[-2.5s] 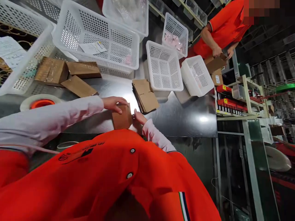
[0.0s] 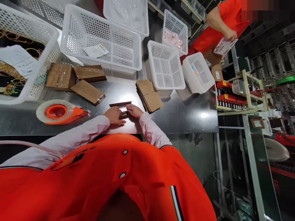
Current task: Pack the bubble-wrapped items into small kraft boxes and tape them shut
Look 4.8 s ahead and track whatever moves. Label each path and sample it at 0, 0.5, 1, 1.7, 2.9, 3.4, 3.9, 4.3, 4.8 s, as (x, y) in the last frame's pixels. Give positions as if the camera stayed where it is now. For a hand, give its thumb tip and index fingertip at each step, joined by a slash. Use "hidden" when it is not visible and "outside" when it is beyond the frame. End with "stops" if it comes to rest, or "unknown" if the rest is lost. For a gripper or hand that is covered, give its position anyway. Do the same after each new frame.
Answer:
small kraft box: (121, 110) (122, 108) (123, 109) (112, 114) (109, 119) (102, 134) (115, 116) (114, 122) (108, 131)
orange tape dispenser: (60, 112) (60, 112) (60, 112) hidden (101, 136) (96, 153) (103, 130) (104, 135) (92, 152)
left hand: (126, 122)/(119, 118) (125, 106)/(119, 99) (125, 114)/(120, 103) unknown
right hand: (126, 111)/(124, 111) (123, 108)/(127, 105) (126, 103)/(126, 106) (117, 104)/(117, 106) (106, 122)/(106, 111) (102, 132)/(101, 120) (120, 111)/(117, 104) (120, 125)/(107, 120) (117, 131)/(103, 123)

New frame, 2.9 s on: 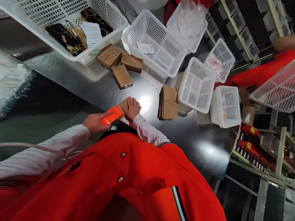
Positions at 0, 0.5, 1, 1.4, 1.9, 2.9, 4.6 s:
small kraft box: (124, 106) (103, 116) (124, 107) (122, 111) (110, 117) (122, 116) (147, 84)
taped kraft box: (132, 62) (132, 62) (132, 62) (132, 62) (132, 62) (132, 62) (128, 74)
orange tape dispenser: (111, 117) (97, 129) (115, 112) (113, 117) (96, 126) (107, 122) (73, 76)
left hand: (111, 123)/(112, 111) (98, 136)/(100, 127) (117, 120)/(119, 109) (110, 126)/(114, 116) (95, 131)/(101, 120) (105, 130)/(108, 119) unknown
right hand: (121, 107)/(126, 98) (113, 113)/(118, 103) (137, 103)/(138, 96) (130, 116)/(122, 106) (124, 120)/(118, 106) (132, 119)/(126, 107) (122, 78)/(126, 74)

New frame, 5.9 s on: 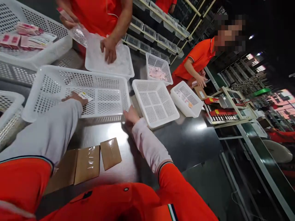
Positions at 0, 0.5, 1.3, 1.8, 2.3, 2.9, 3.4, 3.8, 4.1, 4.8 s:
larger taped kraft box: (18, 166) (18, 166) (18, 166) (18, 166) (18, 166) (18, 166) (26, 176) (46, 183) (51, 183) (51, 183)
large white perforated basket: (79, 95) (93, 83) (155, 105) stops
white printed label sheets: hidden hidden (88, 153) (90, 182) (94, 196) outside outside outside outside (63, 213)
right hand: (125, 113)/(129, 108) (132, 111)/(134, 112) (82, 168)/(89, 151) (89, 177)/(95, 173) (92, 190)/(96, 191) outside (10, 192)/(24, 157) (43, 202)/(35, 175) outside/(31, 217) (57, 158)/(62, 156)

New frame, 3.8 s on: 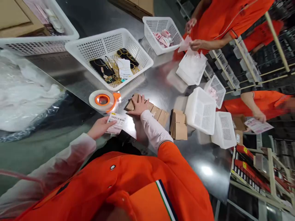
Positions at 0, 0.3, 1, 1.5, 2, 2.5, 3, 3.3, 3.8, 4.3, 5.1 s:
white printed label sheets: (116, 123) (124, 121) (127, 123) (123, 133) (122, 130) (141, 132) (138, 130) (136, 136) (126, 139) (145, 132) (150, 137)
white shipping label: hidden hidden hidden hidden hidden hidden (144, 114) (144, 112) (143, 113) (149, 110) (149, 110)
left hand: (120, 123)/(118, 121) (127, 117)/(124, 118) (135, 118)/(133, 117) (128, 133)/(124, 133) (127, 134)/(122, 133) (149, 124)/(145, 122) (148, 122)/(145, 119) (146, 123)/(142, 121) (128, 144)/(123, 142) (149, 131)/(143, 129) (158, 125)/(153, 123)
right hand: (127, 111)/(131, 97) (124, 113)/(125, 112) (139, 98)/(140, 98) (140, 97)/(144, 94) (127, 115)/(128, 115) (142, 122)/(144, 120) (147, 107)/(148, 107) (149, 103)/(150, 104) (142, 108)/(145, 100) (144, 125)/(144, 125) (157, 112)/(157, 112)

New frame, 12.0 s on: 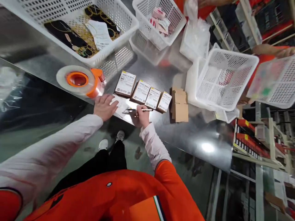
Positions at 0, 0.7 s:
right hand: (134, 102)/(136, 110) (131, 105)/(128, 108)

